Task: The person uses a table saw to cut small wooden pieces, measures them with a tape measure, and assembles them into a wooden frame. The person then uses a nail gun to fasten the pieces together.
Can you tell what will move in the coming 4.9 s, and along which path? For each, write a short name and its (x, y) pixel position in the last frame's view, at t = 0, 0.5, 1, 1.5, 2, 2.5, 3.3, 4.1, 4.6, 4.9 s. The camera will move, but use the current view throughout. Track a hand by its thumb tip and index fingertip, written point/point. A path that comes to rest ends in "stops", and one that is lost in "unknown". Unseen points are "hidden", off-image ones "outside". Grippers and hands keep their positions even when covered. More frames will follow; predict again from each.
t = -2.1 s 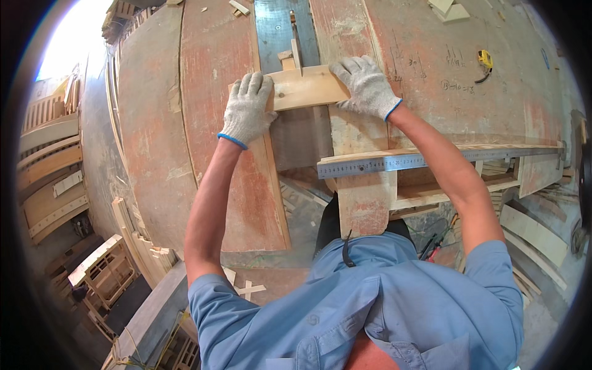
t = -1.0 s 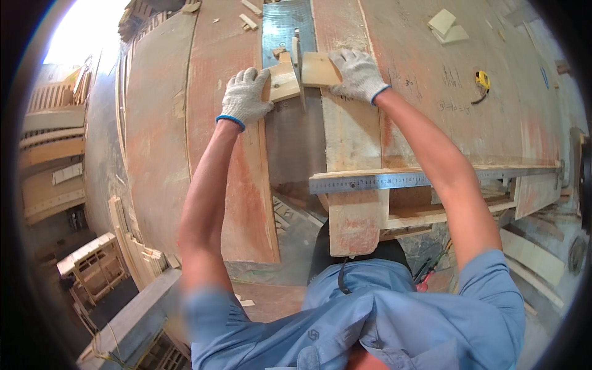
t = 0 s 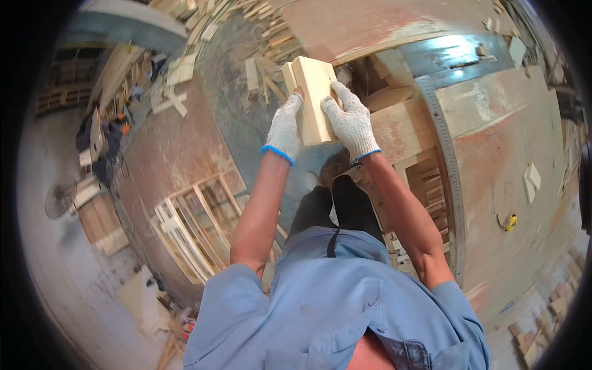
short wooden block with knots: (294, 97) (267, 128) (258, 121) (245, 137) (284, 205) (282, 220) (280, 240) stops
short plain wooden block: (316, 100) (285, 124) (280, 114) (261, 130) (287, 201) (299, 212) (316, 228) stops
left hand: (297, 88)/(310, 90) (240, 138)/(255, 130) (214, 148)/(235, 131) (218, 158)/(229, 148) (269, 219)/(261, 220) (263, 248)/(263, 248) (275, 234)/(279, 231) (273, 234)/(277, 231) (269, 238)/(274, 237) (275, 250)/(281, 248)
right hand: (326, 100)/(337, 86) (263, 139)/(269, 120) (254, 144)/(242, 123) (240, 154)/(235, 140) (313, 198)/(316, 194) (310, 197)/(315, 198) (333, 199)/(338, 201) (320, 190)/(325, 193) (344, 191)/(351, 188) (377, 171)/(383, 165)

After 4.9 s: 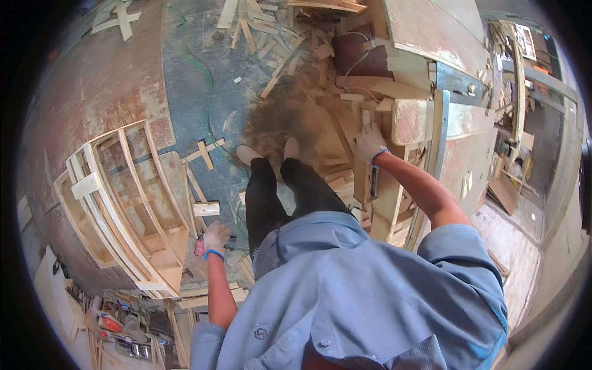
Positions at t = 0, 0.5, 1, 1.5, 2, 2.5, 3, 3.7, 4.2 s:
red nail gun: (204, 248) (204, 248) (204, 248) (204, 248) (204, 248) (204, 248) (204, 248) (204, 239) (216, 275)
left hand: (217, 223)/(222, 220) (248, 209)/(250, 205) (272, 215)/(272, 214) (268, 213)/(270, 212) (277, 223)/(281, 222) (296, 255)/(300, 250) (261, 251)/(262, 246) (257, 268)/(255, 263) (257, 256)/(255, 252)
right hand: (356, 146)/(361, 142) (357, 137)/(358, 123) (359, 132)/(363, 124) (330, 155)/(335, 150) (296, 166)/(301, 158) (253, 160)/(255, 153) (224, 220)/(228, 220) (218, 237)/(217, 231) (245, 260)/(244, 251)

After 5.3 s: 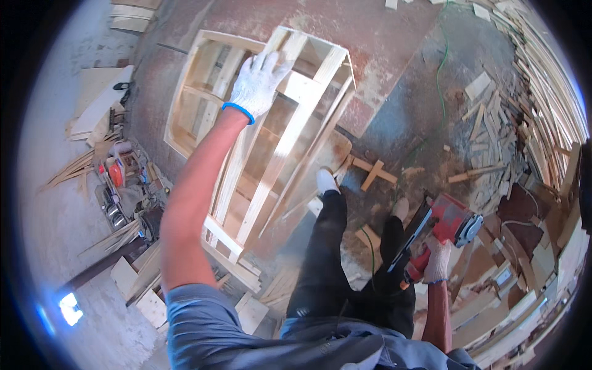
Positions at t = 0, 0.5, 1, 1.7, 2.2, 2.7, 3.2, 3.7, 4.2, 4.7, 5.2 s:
red nail gun: (439, 231) (409, 221) (431, 225) (392, 217) (364, 205) (371, 215) (363, 203) (359, 204) (360, 206) (354, 198) (341, 191)
flat pale wooden slat: (289, 81) (277, 78) (247, 94) (290, 89) (293, 90) (291, 86) (296, 85) (298, 86) (296, 85) (290, 82) (299, 87)
left hand: (270, 85)/(287, 61) (315, 105)/(312, 86) (236, 111)/(231, 94) (255, 66)/(265, 70) (257, 67)/(270, 70) (266, 70)/(276, 73) (266, 66)/(280, 70) (267, 64)/(279, 70) (268, 65)/(278, 60) (274, 72)/(285, 58) (286, 77)/(291, 60)
right hand: (428, 239)/(429, 237) (397, 231)/(397, 232) (418, 230)/(417, 230) (384, 227)/(386, 225) (358, 218)/(359, 219) (366, 226)/(367, 227) (361, 219)/(363, 219) (356, 220)/(359, 222) (358, 221)/(360, 223) (357, 216)/(359, 218) (350, 209)/(350, 215)

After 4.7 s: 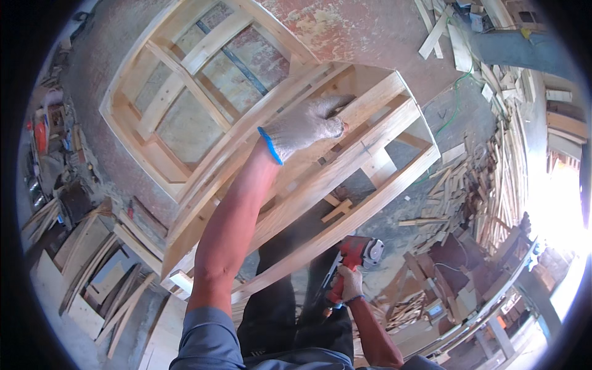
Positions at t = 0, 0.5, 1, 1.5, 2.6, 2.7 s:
red nail gun: (352, 261) (352, 262) (346, 258) (339, 251) (376, 231) (375, 231)
flat pale wooden slat: (372, 161) (374, 168) (376, 170) (364, 156) (302, 121) (307, 123)
left hand: (347, 125)/(358, 102) (351, 134)/(356, 104) (357, 134)/(358, 106) (330, 116)/(333, 96) (274, 82)/(272, 64) (281, 84)/(278, 66)
right hand: (340, 268)/(340, 268) (338, 264)/(336, 269) (332, 265)/(330, 269) (328, 259)/(329, 260) (388, 241)/(375, 229) (387, 242)/(374, 230)

